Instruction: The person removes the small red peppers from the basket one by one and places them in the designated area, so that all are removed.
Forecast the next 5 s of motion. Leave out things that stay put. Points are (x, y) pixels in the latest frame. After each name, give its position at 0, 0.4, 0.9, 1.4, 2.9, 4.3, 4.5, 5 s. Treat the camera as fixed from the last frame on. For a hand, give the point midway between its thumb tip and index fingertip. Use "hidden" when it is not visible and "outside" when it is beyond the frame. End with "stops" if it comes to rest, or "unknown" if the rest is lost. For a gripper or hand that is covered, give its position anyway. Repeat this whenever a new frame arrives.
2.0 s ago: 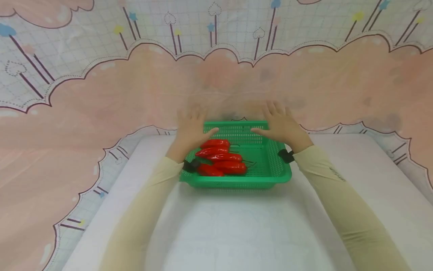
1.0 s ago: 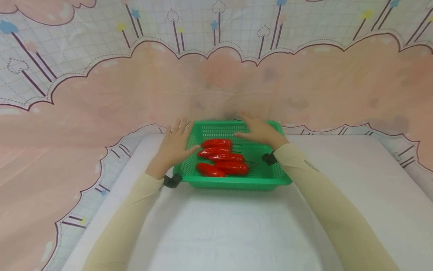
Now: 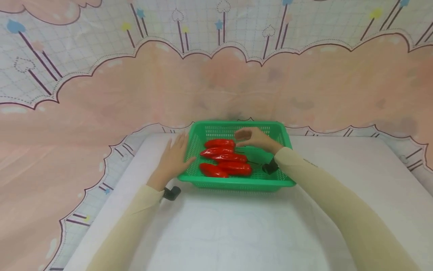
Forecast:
red pepper: (231, 158) (231, 158) (231, 158) (231, 158) (229, 158) (228, 149) (230, 145) (235, 138)
right hand: (231, 140) (232, 145) (234, 154) (237, 158) (235, 159) (233, 147) (235, 143) (239, 136)

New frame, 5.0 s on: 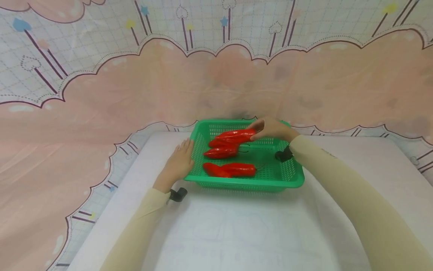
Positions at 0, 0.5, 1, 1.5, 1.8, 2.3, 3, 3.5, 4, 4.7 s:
red pepper: (239, 137) (248, 130) (266, 129) (288, 126) (304, 129) (325, 134) (332, 150) (325, 157) (324, 158) (322, 161)
right hand: (244, 135) (255, 130) (274, 128) (296, 126) (313, 129) (333, 134) (337, 150) (331, 157) unknown

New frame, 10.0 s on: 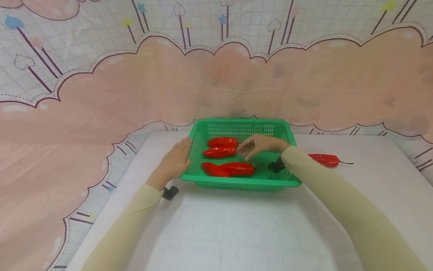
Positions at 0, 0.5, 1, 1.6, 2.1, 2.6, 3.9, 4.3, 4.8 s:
red pepper: (238, 169) (238, 169) (238, 169) (237, 166) (237, 166) (236, 165) (235, 163) stops
right hand: (236, 156) (237, 160) (239, 166) (241, 163) (241, 163) (242, 162) (240, 163) (239, 162) (239, 159)

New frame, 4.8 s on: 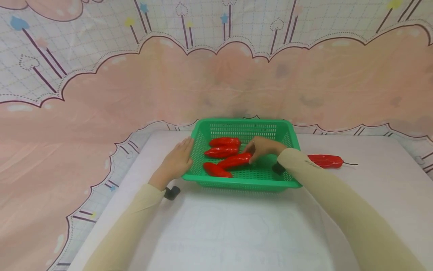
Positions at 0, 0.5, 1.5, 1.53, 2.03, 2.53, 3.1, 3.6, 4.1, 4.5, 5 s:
red pepper: (235, 160) (234, 155) (239, 138) (240, 139) (247, 132) (262, 123) (286, 116) (308, 118) (322, 123) (327, 126) (327, 134)
right hand: (241, 159) (241, 153) (247, 138) (247, 138) (256, 130) (270, 122) (295, 117) (316, 120) (330, 126) (334, 130) (334, 136)

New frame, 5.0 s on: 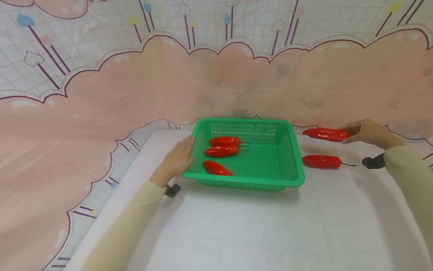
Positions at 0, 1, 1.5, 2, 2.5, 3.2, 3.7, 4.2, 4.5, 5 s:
red pepper: (327, 135) (321, 143) (319, 145) stops
right hand: (333, 137) (326, 146) (324, 149) stops

